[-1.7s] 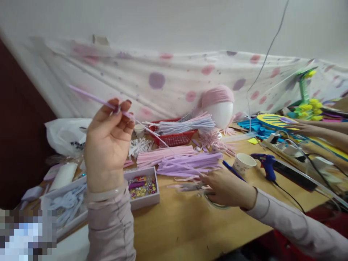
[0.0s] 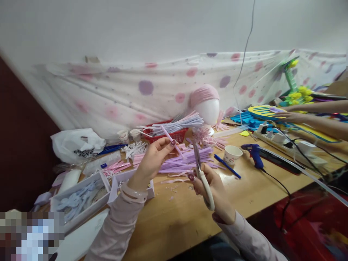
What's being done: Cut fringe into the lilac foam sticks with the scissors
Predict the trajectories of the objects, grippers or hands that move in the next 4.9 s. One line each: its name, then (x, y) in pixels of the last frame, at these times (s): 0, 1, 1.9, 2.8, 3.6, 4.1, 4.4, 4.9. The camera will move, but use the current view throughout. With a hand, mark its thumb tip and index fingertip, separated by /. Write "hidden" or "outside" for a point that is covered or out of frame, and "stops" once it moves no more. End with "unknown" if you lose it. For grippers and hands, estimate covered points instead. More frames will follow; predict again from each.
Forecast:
lilac foam stick: (176, 145) (182, 150) (176, 147) (182, 149) stops
left hand: (178, 142)/(176, 146) (184, 144)/(180, 145) (177, 140)/(176, 142) (181, 146)/(181, 145) (183, 146)/(182, 146) stops
right hand: (187, 178)/(198, 179) (188, 177)/(206, 181) (190, 180)/(206, 180) (190, 181)/(207, 183) (189, 183)/(208, 184) stops

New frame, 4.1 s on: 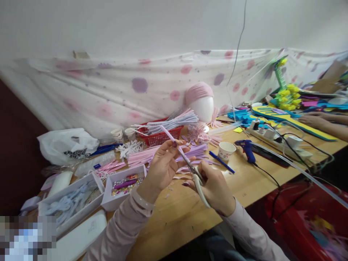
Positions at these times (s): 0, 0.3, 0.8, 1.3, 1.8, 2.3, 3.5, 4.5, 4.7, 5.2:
white-handled scissors: (194, 172) (193, 171) (193, 171) (202, 166) (207, 166) (196, 171) (193, 177) (197, 168) (196, 170) (193, 173)
lilac foam stick: (178, 147) (179, 147) (178, 146) (167, 142) (173, 143) (168, 145) (173, 148) (166, 144) (166, 144) (173, 146)
left hand: (180, 144)/(177, 144) (179, 144)/(176, 144) (179, 143)/(175, 143) (169, 137)/(167, 134) (178, 143)/(176, 140) (168, 139)/(166, 136) (175, 143)/(172, 140) (165, 138)/(161, 132) (165, 139)/(162, 133) (174, 142)/(168, 137)
right hand: (184, 180)/(202, 180) (183, 180)/(202, 180) (183, 180)/(202, 181) (192, 175)/(202, 177) (190, 172)/(197, 172) (187, 180)/(202, 178) (183, 187)/(202, 186) (192, 180)/(203, 177) (188, 179)/(202, 176) (185, 180)/(202, 180)

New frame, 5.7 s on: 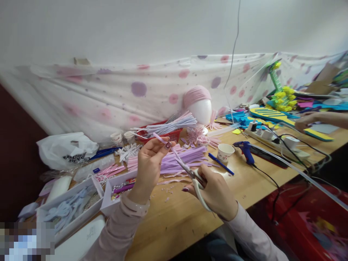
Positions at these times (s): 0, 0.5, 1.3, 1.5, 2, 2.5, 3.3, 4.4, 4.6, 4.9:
white-handled scissors: (192, 175) (193, 176) (194, 176) (194, 175) (196, 175) (197, 170) (204, 167) (194, 175) (196, 181) (192, 179)
lilac foam stick: (172, 149) (170, 148) (171, 147) (170, 147) (168, 146) (167, 145) (173, 148) (149, 146) (150, 146) (154, 146)
left hand: (173, 145)/(166, 140) (172, 144)/(166, 139) (171, 144)/(165, 140) (171, 144)/(165, 141) (167, 142)/(162, 140) (165, 142)/(163, 136) (172, 145)/(169, 144) (149, 135)/(143, 136) (150, 135)/(144, 137) (154, 139)/(151, 136)
right hand: (185, 184)/(202, 182) (186, 183)/(203, 183) (186, 184)/(203, 183) (185, 183)/(203, 184) (187, 183)/(206, 184) (190, 184)/(202, 181) (186, 172)/(196, 172) (203, 183)/(199, 174) (204, 188)/(198, 181) (204, 187)/(199, 179)

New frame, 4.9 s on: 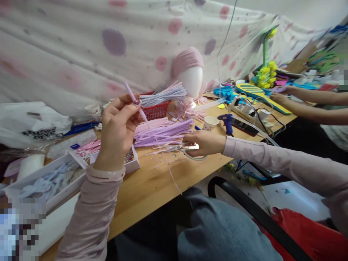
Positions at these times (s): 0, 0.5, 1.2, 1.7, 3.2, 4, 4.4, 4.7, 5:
white-handled scissors: (180, 148) (180, 150) (182, 146) (176, 146) (180, 122) (179, 123) (166, 144) stops
lilac foam stick: (142, 113) (139, 114) (143, 120) (142, 115) (141, 115) (144, 115) (150, 118) (151, 118) (153, 120)
left hand: (141, 104)/(137, 100) (136, 97)/(135, 101) (144, 105)/(141, 105) (140, 102)/(139, 102) (139, 101)/(134, 102) (144, 102)/(137, 105) (154, 109)/(149, 111) stops
right hand: (191, 153)/(187, 148) (190, 153)/(185, 148) (189, 150)/(184, 145) (184, 153)/(181, 148) (184, 128)/(191, 126) (178, 131)/(184, 131) (165, 156)/(170, 154) (162, 160)/(169, 155) (163, 159)/(170, 155)

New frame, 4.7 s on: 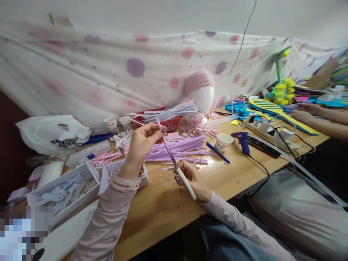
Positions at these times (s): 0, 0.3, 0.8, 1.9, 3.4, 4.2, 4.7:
lilac foam stick: (164, 136) (166, 138) (164, 138) (164, 137) (168, 146) stops
left hand: (169, 130)/(163, 129) (169, 129)/(162, 129) (167, 129)/(162, 129) (168, 129)/(161, 131) (173, 133)/(167, 135) stops
right hand: (172, 180)/(179, 174) (174, 179)/(181, 174) (172, 182)/(179, 176) (174, 177)/(185, 174) (174, 177)/(186, 176) stops

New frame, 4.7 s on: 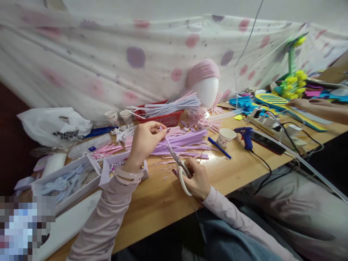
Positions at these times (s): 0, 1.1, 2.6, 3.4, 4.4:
lilac foam stick: (167, 141) (166, 142) (164, 141) (160, 141) (161, 145)
left hand: (170, 130)/(167, 131) (166, 130)/(164, 130) (165, 131)/(162, 131) (162, 133)/(160, 132) (162, 136)/(161, 135)

